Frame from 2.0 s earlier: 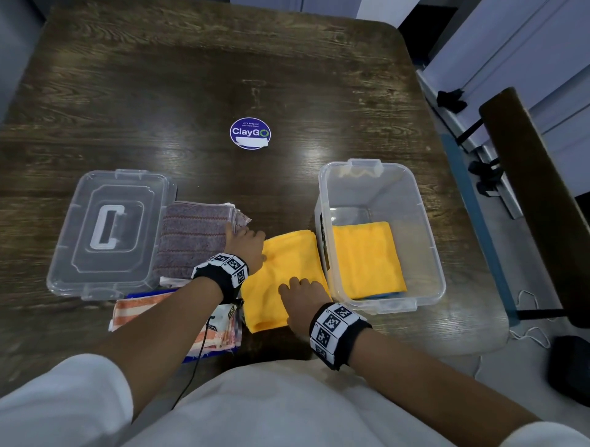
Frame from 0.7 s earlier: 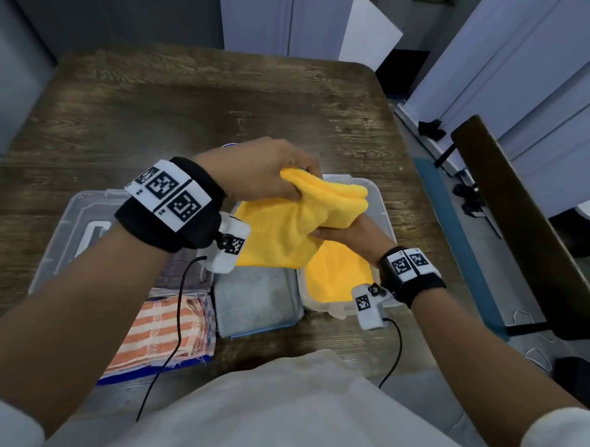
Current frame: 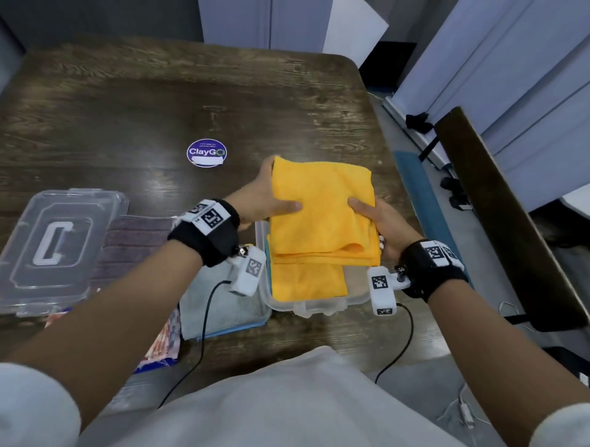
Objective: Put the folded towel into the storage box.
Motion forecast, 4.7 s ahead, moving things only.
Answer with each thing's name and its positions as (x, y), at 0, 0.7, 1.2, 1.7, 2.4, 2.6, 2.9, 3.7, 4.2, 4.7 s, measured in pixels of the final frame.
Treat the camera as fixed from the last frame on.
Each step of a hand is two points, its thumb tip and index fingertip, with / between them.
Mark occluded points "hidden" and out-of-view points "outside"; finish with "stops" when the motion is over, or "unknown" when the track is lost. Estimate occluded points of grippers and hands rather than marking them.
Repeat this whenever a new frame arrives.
folded yellow towel: (323, 210) (304, 237) (301, 251) (306, 258) (305, 260) (302, 261) (297, 265) (300, 274) (299, 269) (297, 270)
left hand: (303, 206)/(277, 159) (283, 233)/(279, 206) (287, 243)/(290, 232) (290, 235)/(295, 231) (283, 284)/(288, 274) (279, 272)/(280, 275) (272, 259)/(275, 242) (285, 244)/(275, 211) (281, 246)/(274, 214) (214, 225)/(213, 207)
right hand: (349, 200)/(342, 200) (310, 221)/(308, 216) (316, 237)/(313, 236) (329, 246)/(333, 230) (315, 276)/(305, 233) (316, 288)/(304, 241) (312, 292)/(300, 243) (284, 278)/(276, 236) (288, 266)/(285, 229) (249, 196)/(244, 195)

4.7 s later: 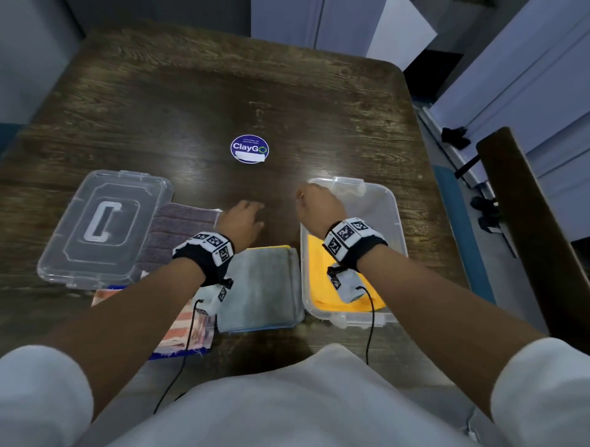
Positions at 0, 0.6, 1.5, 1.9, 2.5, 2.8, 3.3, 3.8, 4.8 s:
grey-topped stack of folded towels: (261, 288) (261, 288) (252, 292) (255, 245) (324, 198) (360, 209) (378, 217) (375, 215) (394, 233)
left hand: (260, 223)/(260, 205) (245, 271)/(246, 243) (253, 271)/(248, 247) (261, 228)/(257, 210) (322, 159)/(320, 125) (355, 150)/(344, 119) (370, 158)/(371, 140) (373, 189)/(348, 166) (350, 206)/(320, 166)
right hand: (302, 201)/(296, 199) (262, 299)/(267, 259) (264, 285)/(276, 258) (269, 251)/(286, 223) (333, 197)/(356, 166) (375, 199)/(369, 184) (412, 207)/(377, 193) (393, 199)/(385, 190) (446, 233)/(424, 236)

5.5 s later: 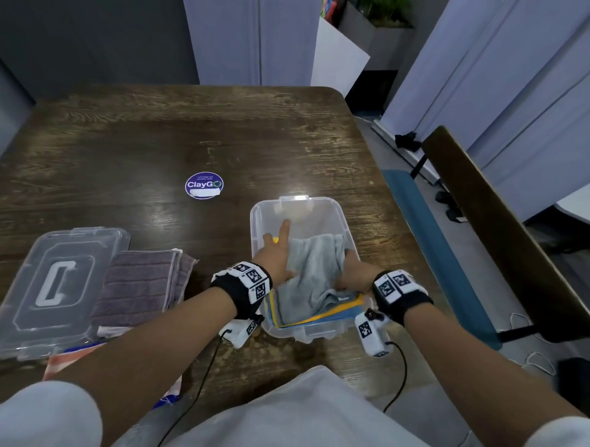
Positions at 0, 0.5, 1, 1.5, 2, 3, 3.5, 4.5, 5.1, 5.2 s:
grey-topped stack of folded towels: (312, 277) (306, 282) (304, 286) (307, 286) (299, 287) (289, 286) stops
stack of purple striped towels: (143, 288) (143, 288) (143, 288) (143, 288) (143, 288) (143, 288) (143, 288) (152, 286) (144, 279) (144, 270)
left hand: (293, 275)/(288, 220) (277, 312)/(288, 280) (289, 311)/(287, 292) (288, 297)/(290, 278) (282, 295)/(283, 257) (213, 270)/(209, 248) (141, 298)/(126, 286) (140, 301)/(119, 290) (139, 291)/(123, 282) (132, 275)/(121, 269)
right hand: (325, 289)/(341, 254) (334, 312)/(315, 258) (318, 293)/(308, 273) (333, 310)/(311, 272) (313, 313)/(298, 254) (250, 254)/(250, 253) (177, 298)/(189, 288) (151, 304)/(187, 298) (141, 295)/(167, 277) (142, 284)/(168, 266)

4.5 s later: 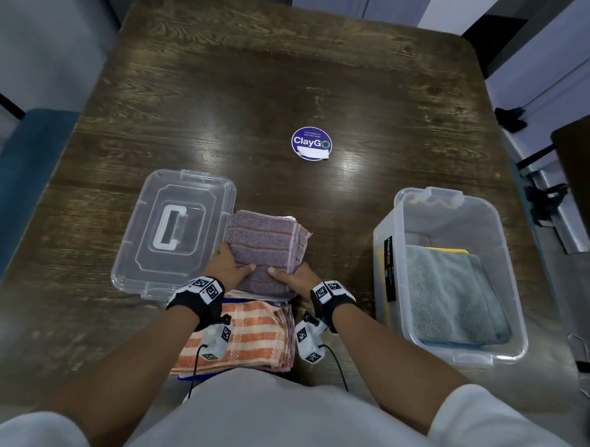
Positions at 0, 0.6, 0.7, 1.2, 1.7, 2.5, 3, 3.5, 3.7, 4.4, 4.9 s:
stack of purple striped towels: (263, 251) (263, 245) (269, 238) (341, 216) (498, 268) (489, 311) (463, 303) (448, 296) (447, 295) (466, 307) (465, 317)
left hand: (255, 265)/(231, 248) (260, 258)/(235, 240) (263, 244)/(238, 228) (316, 205)/(328, 213) (474, 243)/(438, 229) (454, 335)/(442, 260) (438, 319)/(432, 255) (422, 324)/(425, 253) (421, 323)/(425, 254) (430, 325)/(431, 253) (389, 277)/(392, 245)
right hand: (265, 272)/(286, 265) (267, 265)/(281, 246) (273, 256)/(287, 237) (353, 233)/(359, 206) (531, 250)/(498, 247) (491, 340)/(466, 263) (448, 336)/(444, 261) (435, 333)/(431, 260) (434, 330)/(431, 258) (450, 324)/(447, 259) (421, 273)/(416, 262)

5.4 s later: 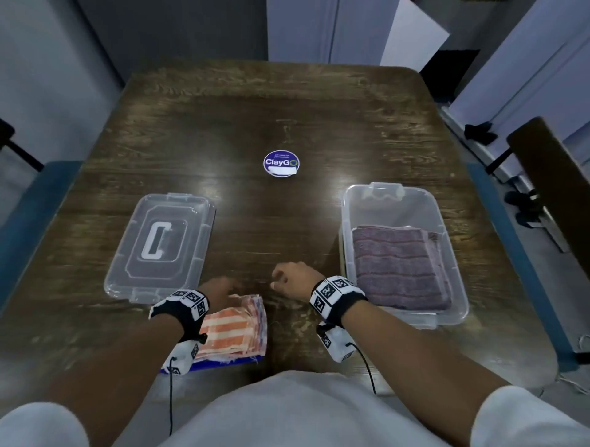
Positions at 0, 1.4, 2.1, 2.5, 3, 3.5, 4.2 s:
orange and white striped towel bundle: (229, 330) (251, 304) (357, 239) (348, 259) (282, 286) (280, 294) (284, 291)
folded blue towel: (219, 363) (244, 331) (358, 277) (397, 278) (309, 278) (278, 274) (261, 253)
left hand: (245, 300)/(243, 291) (227, 310)/(226, 291) (330, 229)/(320, 222) (341, 259)/(344, 248) (284, 285)/(279, 279) (274, 276)/(262, 260) (278, 275)/(263, 263)
right hand: (271, 285)/(275, 279) (263, 280)/(280, 265) (389, 214)/(395, 210) (368, 213)/(372, 195) (283, 245)/(287, 230) (291, 258)/(298, 242) (292, 262)/(315, 249)

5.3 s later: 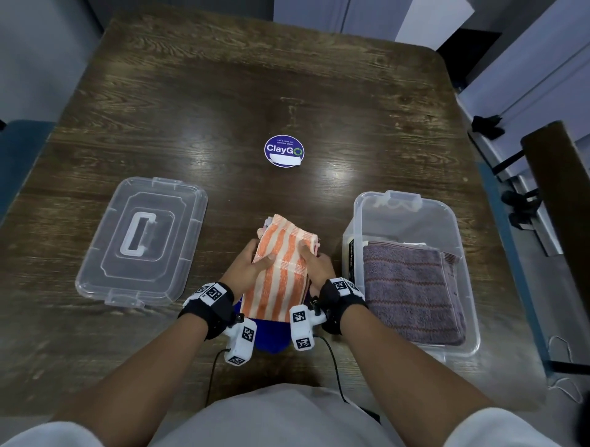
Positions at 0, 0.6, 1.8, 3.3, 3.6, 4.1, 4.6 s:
orange and white striped towel bundle: (279, 269) (277, 265) (303, 241) (416, 216) (409, 205) (398, 221) (389, 235)
left hand: (276, 253)/(272, 244) (264, 231)/(270, 230) (283, 218)/(284, 226) (393, 218)/(399, 198) (391, 211)/(398, 190) (377, 220)/(387, 209) (376, 234)/(375, 229)
right hand: (294, 242)/(300, 256) (292, 232)/(284, 235) (306, 201)/(304, 202) (434, 242)/(443, 177) (423, 224)/(418, 196) (430, 228)/(422, 220) (404, 239)/(399, 226)

